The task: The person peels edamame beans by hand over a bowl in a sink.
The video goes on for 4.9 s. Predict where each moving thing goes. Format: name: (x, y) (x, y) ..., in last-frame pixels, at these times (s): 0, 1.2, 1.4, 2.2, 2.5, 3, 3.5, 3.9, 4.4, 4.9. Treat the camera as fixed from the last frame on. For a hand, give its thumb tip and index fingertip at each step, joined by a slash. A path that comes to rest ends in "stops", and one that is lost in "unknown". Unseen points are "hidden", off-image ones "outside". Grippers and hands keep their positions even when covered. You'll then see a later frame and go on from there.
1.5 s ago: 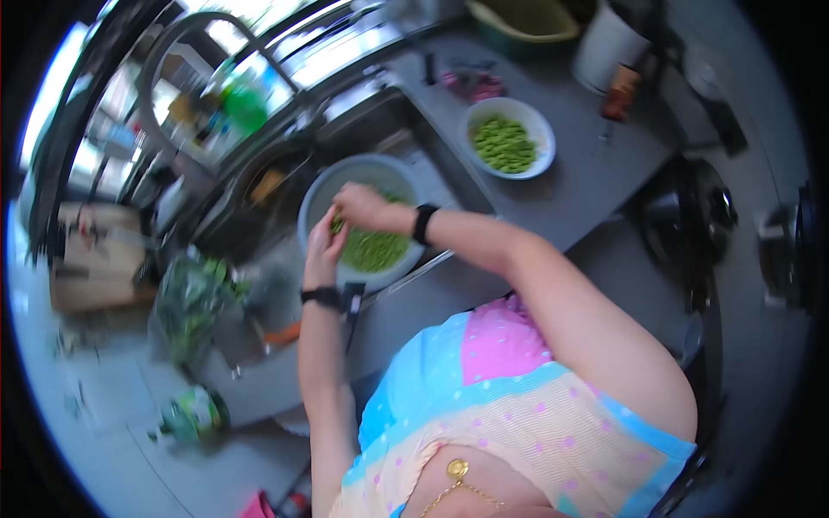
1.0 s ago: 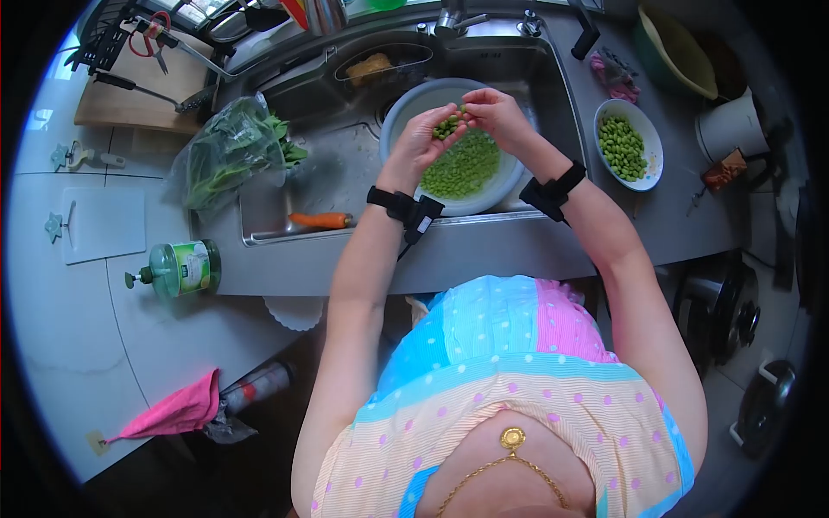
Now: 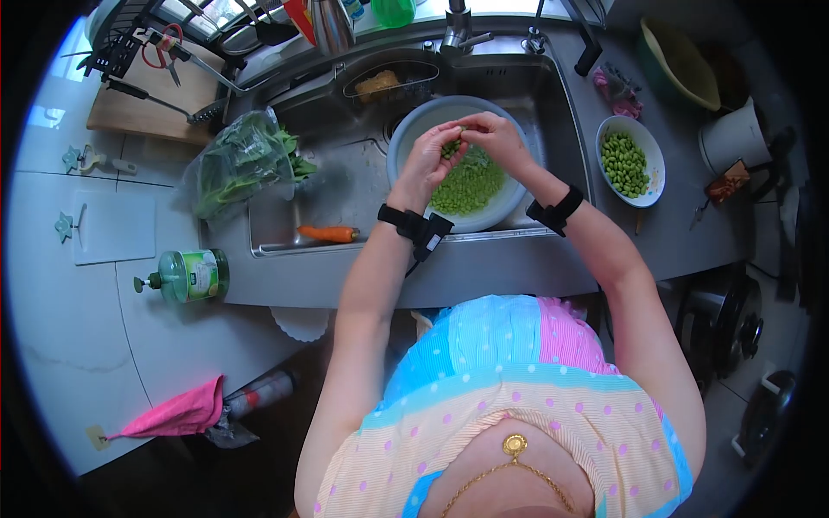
handful of green edamame beans: (449, 149) (443, 146) (442, 149) (455, 157) (461, 158) hidden hidden hidden (463, 160) (456, 170)
left hand: (455, 129)/(458, 124) (434, 124)/(451, 126) (436, 131)/(450, 128) (463, 134)/(470, 130) (470, 140)/(472, 133) (474, 144)/(475, 135) (477, 142)/(476, 133) (477, 141)/(476, 133) (468, 142)/(471, 136) (466, 144)/(464, 137)
right hand: (466, 135)/(462, 124) (479, 122)/(472, 119) (483, 117)/(476, 115) (474, 142)/(470, 137) (495, 146)/(490, 139) (493, 152)/(487, 143) (496, 141)/(487, 136) (493, 149)/(484, 145) (492, 143)/(482, 136) (488, 140)/(479, 136)

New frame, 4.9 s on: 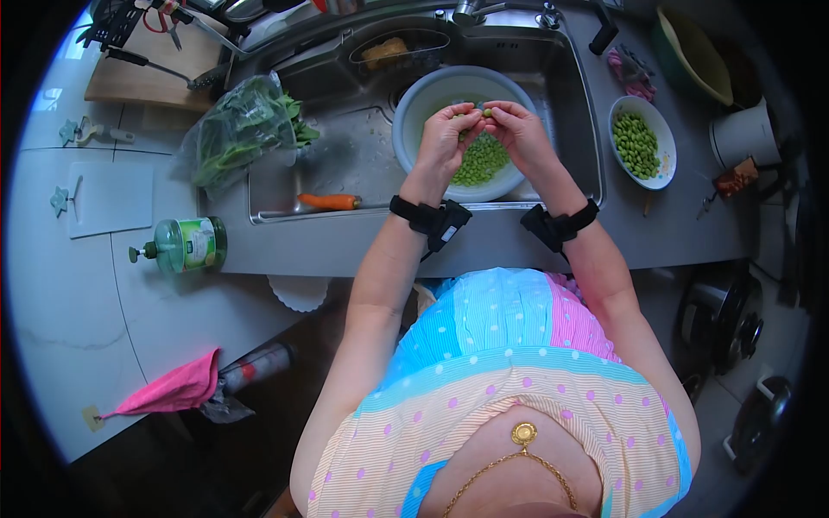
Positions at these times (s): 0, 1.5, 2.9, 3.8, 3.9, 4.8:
small handful of green edamame beans: hidden hidden hidden (530, 116) (528, 115) (512, 115)
left hand: (475, 112)/(472, 105) (466, 100)/(478, 99) (485, 111)/(484, 105) (450, 99)/(469, 99) (444, 97)/(467, 98) (430, 97)/(470, 97)
right hand: (498, 109)/(488, 104) (527, 107)/(518, 101) (506, 107)/(495, 108) (527, 97)/(516, 97) (511, 103)/(502, 106) (508, 98)/(496, 101)

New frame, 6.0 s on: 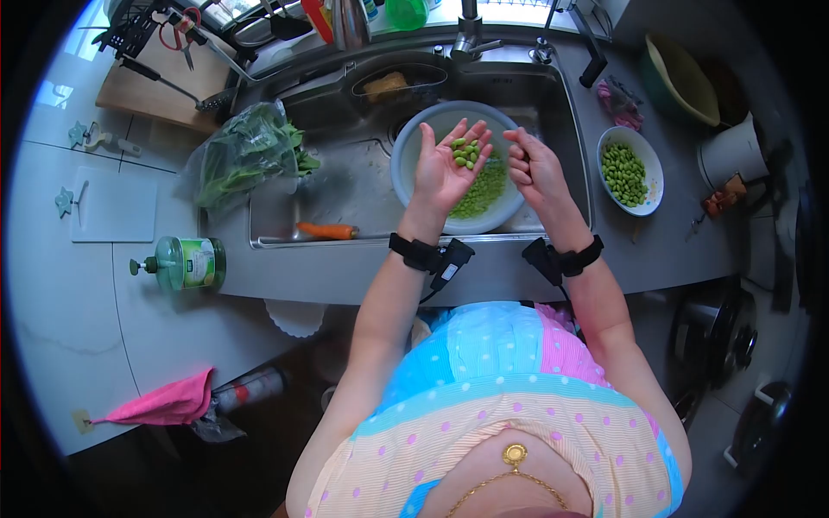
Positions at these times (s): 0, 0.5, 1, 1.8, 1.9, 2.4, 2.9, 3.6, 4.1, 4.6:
handful of green edamame beans: (465, 153) (465, 158) (469, 166) (459, 153) (457, 152) (459, 168) (457, 167) (455, 166) (459, 167) (477, 151)
small handful of green edamame beans: hidden hidden hidden hidden hidden (505, 160) (579, 158) (658, 162) hidden hidden
left hand: (423, 126)/(468, 123) (431, 126)/(472, 129) (475, 140)/(478, 134) (420, 126)/(460, 123) (419, 125)/(461, 121) (460, 142)/(464, 136) (479, 148)/(475, 139) (452, 144)/(456, 142) (457, 146)/(461, 142) (437, 126)/(480, 124)
right hand: (526, 135)/(504, 140) (476, 139)/(474, 138) (493, 139)/(486, 141) (490, 141)/(484, 143) (475, 151)/(474, 144) (498, 138)/(490, 136) (491, 147)/(482, 145) (673, 149)/(664, 145) (678, 155)/(655, 147) (552, 150)/(547, 140)

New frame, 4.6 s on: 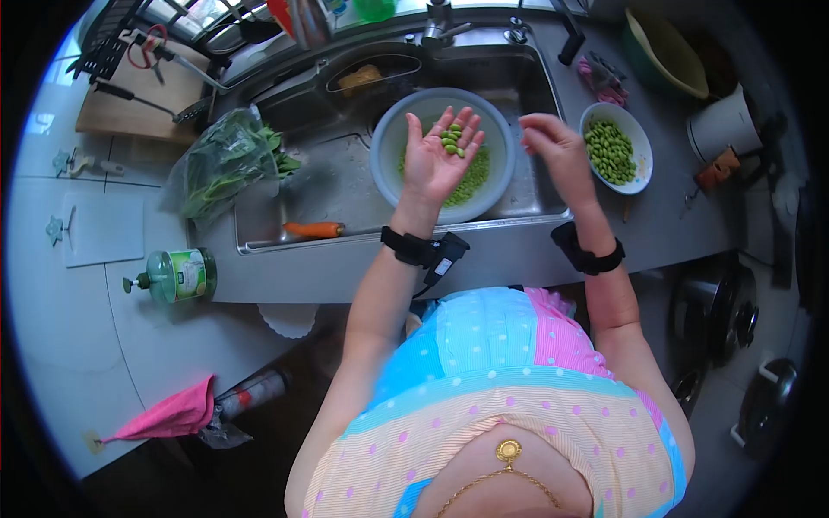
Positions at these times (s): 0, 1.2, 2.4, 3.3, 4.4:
handful of green edamame beans: (452, 140) (444, 149) (438, 162) hidden (432, 147)
left hand: (409, 117)/(453, 112) (396, 121)/(446, 114) (440, 134)/(442, 129) (452, 140)/(449, 131) (396, 121)/(435, 117)
right hand: (530, 133)/(525, 123) (459, 139)/(458, 134) (472, 135)/(464, 132) (464, 141)/(456, 135) (446, 155)/(445, 149)

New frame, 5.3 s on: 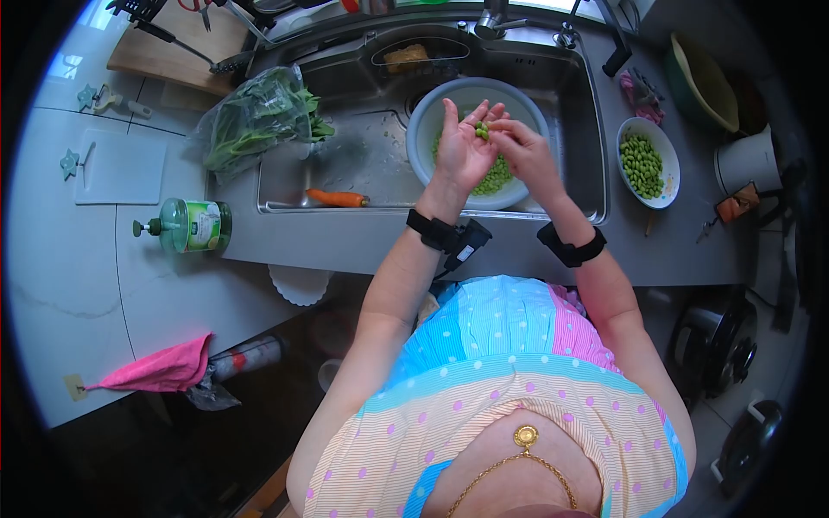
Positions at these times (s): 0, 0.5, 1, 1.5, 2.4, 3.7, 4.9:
handful of green edamame beans: (482, 131) (483, 129) (486, 130) (487, 127) hidden (588, 168) (573, 169)
left hand: (445, 102)/(489, 103) (441, 103)/(487, 102) (451, 106)/(497, 107) (447, 104)/(496, 103) (457, 106)/(505, 110) (580, 143)/(579, 137) (571, 148)/(568, 139)
right hand: (500, 135)/(495, 132) (520, 128)/(513, 134) (494, 134)/(495, 134) (502, 134)/(503, 129) (501, 132)/(501, 128) (629, 154)/(584, 139) (585, 152)/(569, 145)

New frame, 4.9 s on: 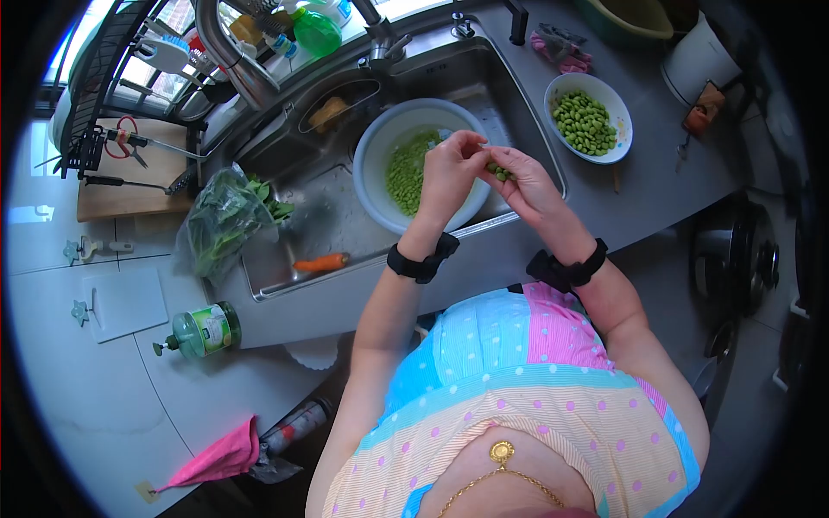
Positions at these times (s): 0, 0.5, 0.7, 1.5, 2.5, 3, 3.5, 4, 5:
handful of green edamame beans: (499, 171) (515, 169) (562, 146) hidden hidden hidden hidden hidden hidden
left hand: (487, 152)/(482, 143) (478, 149)/(478, 142) (448, 150)/(450, 140) (392, 154)/(391, 146) (316, 181)/(314, 172) (338, 162)/(340, 156) (414, 172)/(414, 160) (415, 182)/(416, 182) (366, 145)/(387, 128)
right hand: (503, 149)/(486, 148) (516, 146)/(504, 145) (577, 121)/(563, 119) (625, 92)/(615, 86) (408, 142)/(410, 140) (452, 159)/(450, 155) (439, 161)/(433, 156) (442, 170)/(441, 171) (396, 139)/(391, 134)

